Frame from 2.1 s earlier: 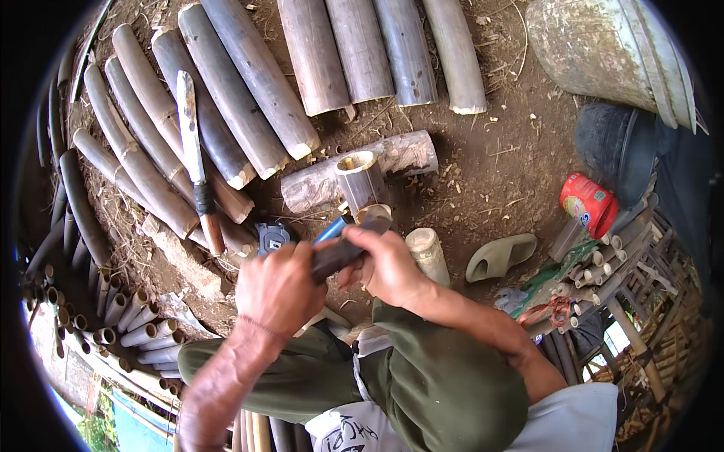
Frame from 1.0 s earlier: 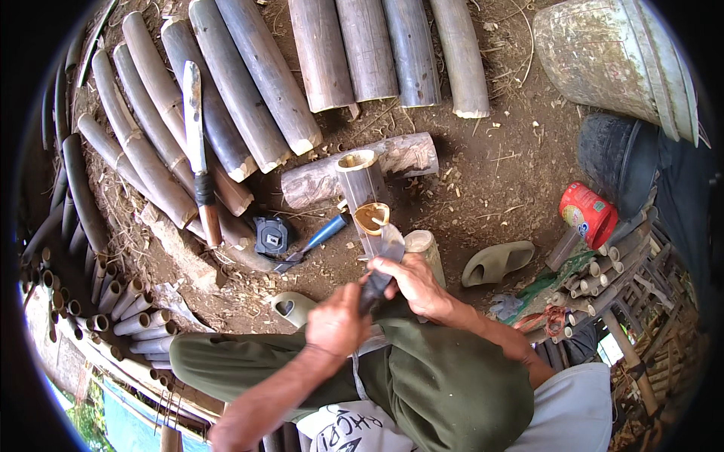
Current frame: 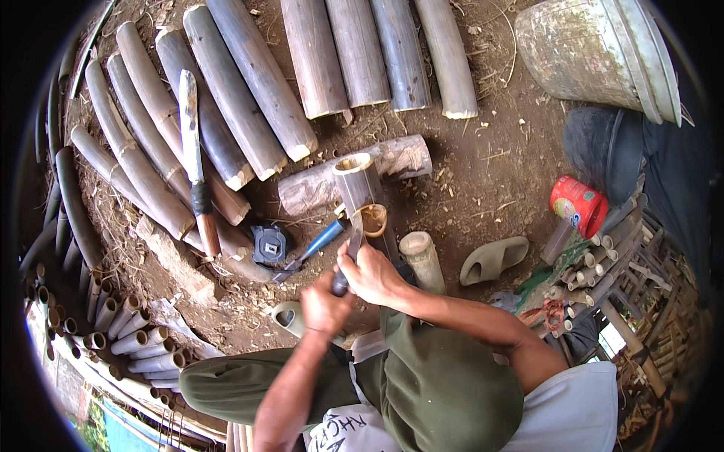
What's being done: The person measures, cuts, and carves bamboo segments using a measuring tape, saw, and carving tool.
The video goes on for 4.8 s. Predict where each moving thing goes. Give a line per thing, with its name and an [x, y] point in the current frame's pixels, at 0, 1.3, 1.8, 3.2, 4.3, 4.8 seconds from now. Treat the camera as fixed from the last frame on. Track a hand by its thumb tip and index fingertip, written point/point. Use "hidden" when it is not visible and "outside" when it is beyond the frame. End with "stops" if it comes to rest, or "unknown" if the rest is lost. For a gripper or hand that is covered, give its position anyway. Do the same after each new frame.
short carving knife with dark handle: [346, 266] [418, 219] [416, 225] [423, 255] [402, 265] [401, 188]
left hand: [354, 289]/[342, 278] [382, 215]/[398, 210] [395, 213]/[410, 220] [400, 239]/[422, 231] [388, 242]/[393, 236] [352, 216]/[381, 207]
right hand: [344, 260]/[347, 259] [412, 236]/[408, 226] [425, 235]/[422, 223] [440, 263]/[422, 244] [398, 272]/[396, 242] [384, 223]/[390, 217]

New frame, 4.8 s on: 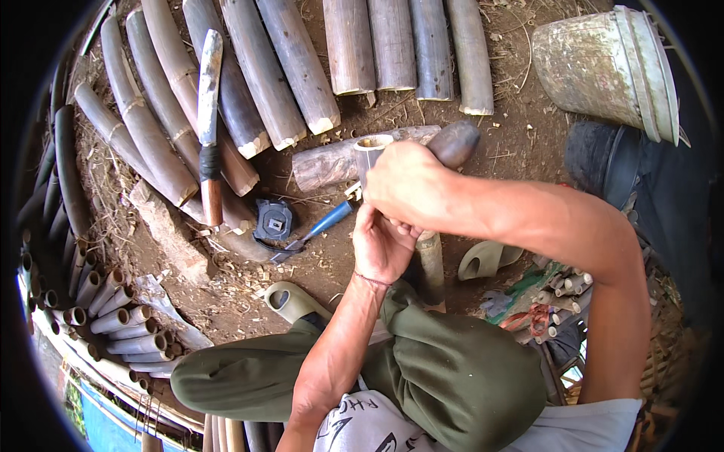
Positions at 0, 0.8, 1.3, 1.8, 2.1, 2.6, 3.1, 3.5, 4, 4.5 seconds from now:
short carving knife with dark handle: [421, 172] [336, 240] [385, 185] [374, 265] [393, 258] [368, 267] [359, 261] [398, 262] [359, 207] [390, 262]
left hand: [370, 195]/[400, 189] [331, 263]/[313, 250] [381, 195]/[365, 200] [369, 291]/[360, 274] [392, 283]/[376, 252] [343, 295]/[342, 271] [335, 291]/[332, 268] [406, 284]/[390, 259] [332, 212]/[327, 207] [388, 312]/[354, 284]
right hand: [401, 205]/[408, 200] [344, 218]/[330, 238] [407, 194]/[392, 197] [377, 244]/[376, 261] [389, 226]/[385, 241] [379, 250]/[367, 250] [375, 244]/[361, 251] [392, 238]/[390, 242] [387, 196]/[369, 191] [398, 254]/[381, 237]

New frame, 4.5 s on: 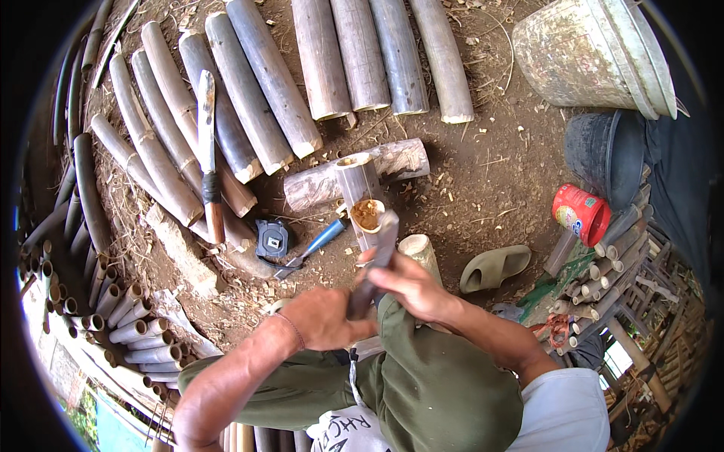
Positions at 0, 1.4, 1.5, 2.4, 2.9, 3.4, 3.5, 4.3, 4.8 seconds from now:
short carving knife with dark handle: [372, 275] [426, 239] [412, 255] [421, 244] [392, 268] [394, 267] [419, 241] [422, 249] [324, 253]
left hand: [370, 322]/[343, 297] [400, 233]/[419, 237] [396, 240]/[414, 256] [400, 230]/[419, 221] [380, 245]/[392, 256] [382, 238]/[383, 243] [403, 226]/[408, 228] [421, 300]/[406, 260] [311, 280]/[302, 265]
right hand: [377, 266]/[363, 251] [431, 250]/[430, 248] [419, 261]/[417, 256] [431, 257]/[424, 233] [393, 278]/[388, 257] [392, 272]/[389, 243] [414, 251]/[409, 227] [399, 244]/[406, 240] [328, 233]/[317, 249]

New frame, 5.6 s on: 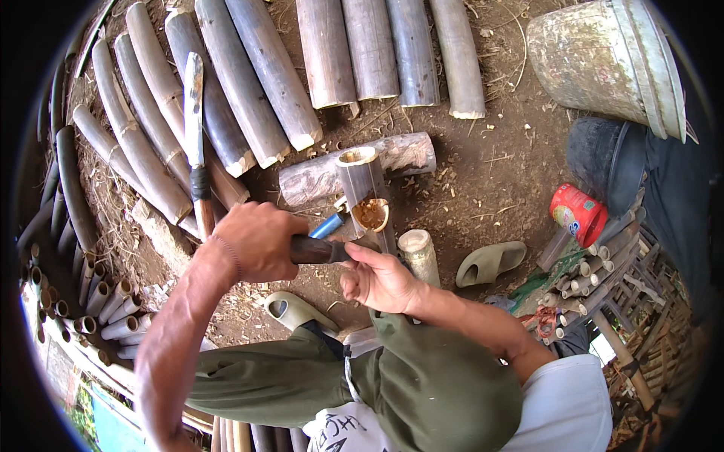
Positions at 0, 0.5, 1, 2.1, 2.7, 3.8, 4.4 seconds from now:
short carving knife with dark handle: [317, 251] [382, 276] [344, 273] [378, 271] [327, 247] [431, 231] [376, 267]
left hand: [291, 255]/[292, 241] [388, 302]/[378, 288] [303, 289]/[313, 275] [377, 305]/[367, 282] [306, 261]/[300, 252] [405, 227]/[430, 232] [373, 245]/[365, 259]
right hand: [357, 241]/[330, 244] [376, 246]/[376, 262] [361, 254]/[344, 256] [376, 252]/[375, 258] [337, 236]/[325, 236] [439, 247]/[430, 225] [366, 280]/[374, 256]

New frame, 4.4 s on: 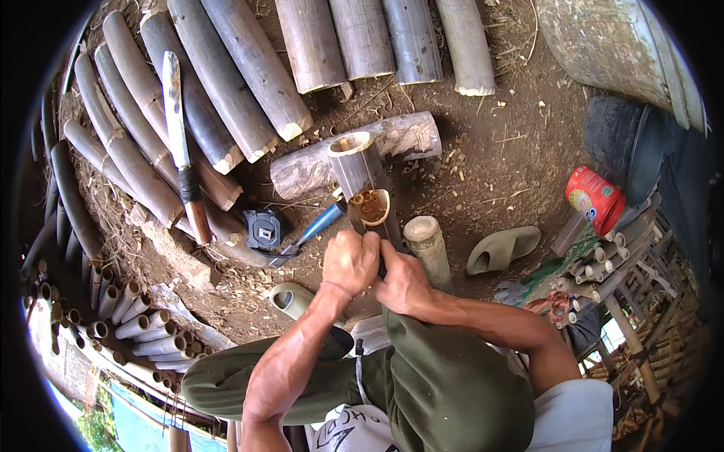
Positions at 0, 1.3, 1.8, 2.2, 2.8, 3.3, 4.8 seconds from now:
short carving knife with dark handle: [380, 260] [433, 230] [437, 307] [436, 257] [458, 235] [465, 230] [408, 292]
left hand: [375, 237]/[368, 251] [440, 269]/[433, 228] [435, 315]/[421, 271] [391, 228]/[347, 198] [395, 217]/[360, 186] [392, 222]/[366, 183] [382, 233]/[365, 189]
right hand: [370, 274]/[377, 247] [417, 224]/[429, 209] [446, 274]/[426, 257] [406, 230]/[414, 193] [437, 197]/[441, 187] [463, 198]/[457, 184] [404, 311]/[397, 303]

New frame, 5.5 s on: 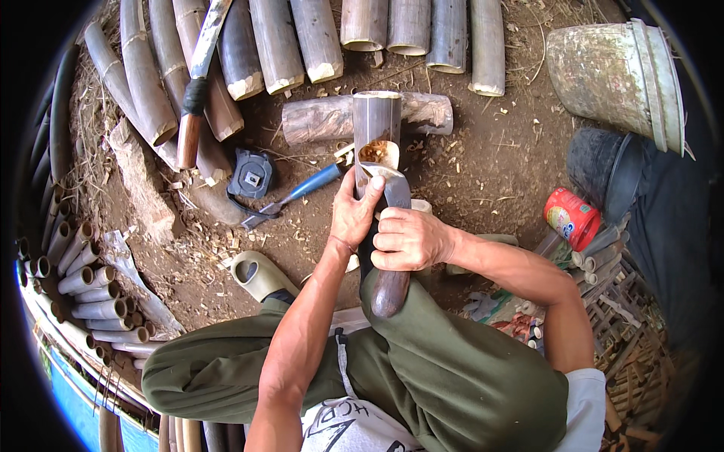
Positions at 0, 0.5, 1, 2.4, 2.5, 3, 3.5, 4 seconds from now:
short carving knife with dark handle: [395, 234] [469, 141] [429, 126] [486, 169] [488, 172] [499, 188] stops
dark bamboo segment with tapered ends: [238, 40] [238, 40] [238, 40] [206, 1] outside [200, 95] [203, 399] hidden
left hand: [381, 177]/[371, 163] [391, 174]/[366, 154] [383, 158]/[372, 163] [238, 85]/[224, 52] [238, 80]/[224, 52] [223, 197]/[226, 179] [201, 203]/[159, 79] unknown
right hand: [387, 260]/[381, 252] [459, 129]/[458, 129] [407, 118]/[414, 117] [479, 177]/[496, 149] [463, 172]/[480, 140] [242, 144]/[247, 131] [380, 264]/[390, 219] [408, 268]/[433, 237]

